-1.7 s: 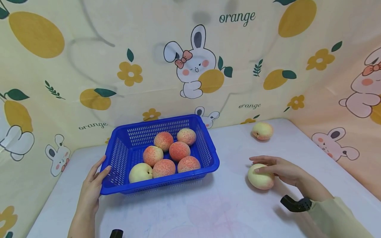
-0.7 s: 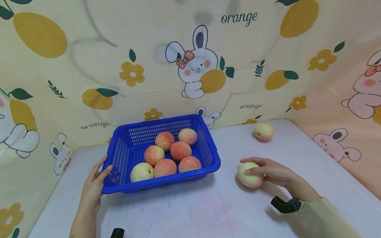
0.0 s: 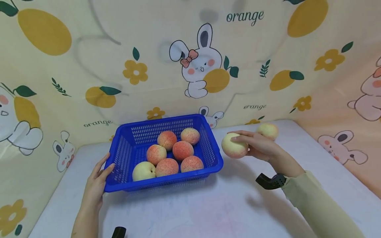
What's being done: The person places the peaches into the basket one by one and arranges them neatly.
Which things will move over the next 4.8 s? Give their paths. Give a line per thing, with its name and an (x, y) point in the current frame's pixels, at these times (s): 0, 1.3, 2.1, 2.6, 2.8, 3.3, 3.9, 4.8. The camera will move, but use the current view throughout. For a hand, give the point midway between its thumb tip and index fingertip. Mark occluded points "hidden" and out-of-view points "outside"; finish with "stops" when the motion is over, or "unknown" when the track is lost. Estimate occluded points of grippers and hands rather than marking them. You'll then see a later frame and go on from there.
pale yellow and pink peach: (235, 145) (195, 131) (168, 132) (154, 137) (148, 139) (136, 144) (134, 158) (135, 159)
right hand: (233, 137) (196, 126) (169, 128) (154, 136) (147, 139) (138, 140) (138, 149) (153, 135)

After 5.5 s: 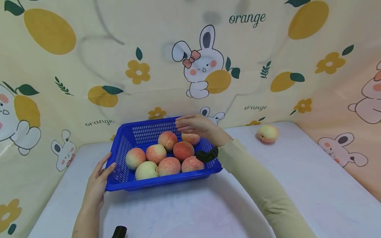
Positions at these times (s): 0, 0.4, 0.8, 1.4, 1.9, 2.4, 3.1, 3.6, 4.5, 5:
pale yellow and pink peach: (267, 134) (267, 134) (267, 134) (267, 134) (267, 134) (267, 134) (267, 134) (267, 134) (267, 133) (257, 133)
right hand: (180, 122) (194, 118) (204, 118) (223, 113) (235, 115) (247, 117) (262, 119) (268, 122) (271, 128) (262, 127)

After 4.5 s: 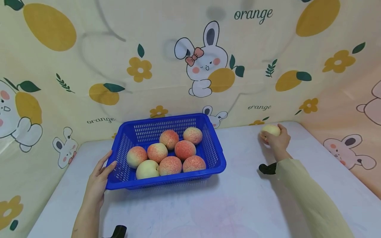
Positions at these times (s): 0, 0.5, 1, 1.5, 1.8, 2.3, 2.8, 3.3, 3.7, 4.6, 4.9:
pale yellow and pink peach: (271, 134) (260, 133) (255, 133) (248, 130) (244, 128) (233, 127) (225, 123) (216, 118) (203, 116) (176, 117) (168, 121)
right hand: (275, 128) (265, 127) (258, 126) (252, 123) (248, 122) (237, 121) (227, 117) (219, 112) (206, 110) (177, 112) (170, 117)

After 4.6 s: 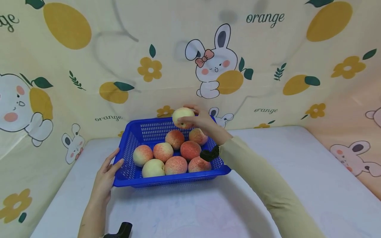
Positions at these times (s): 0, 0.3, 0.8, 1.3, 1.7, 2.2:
pale yellow and pink peach: (183, 118) (176, 121) (166, 128) (156, 134) (152, 139) (152, 139)
right hand: (185, 113) (177, 117) (167, 123) (162, 130) (162, 131) (169, 127)

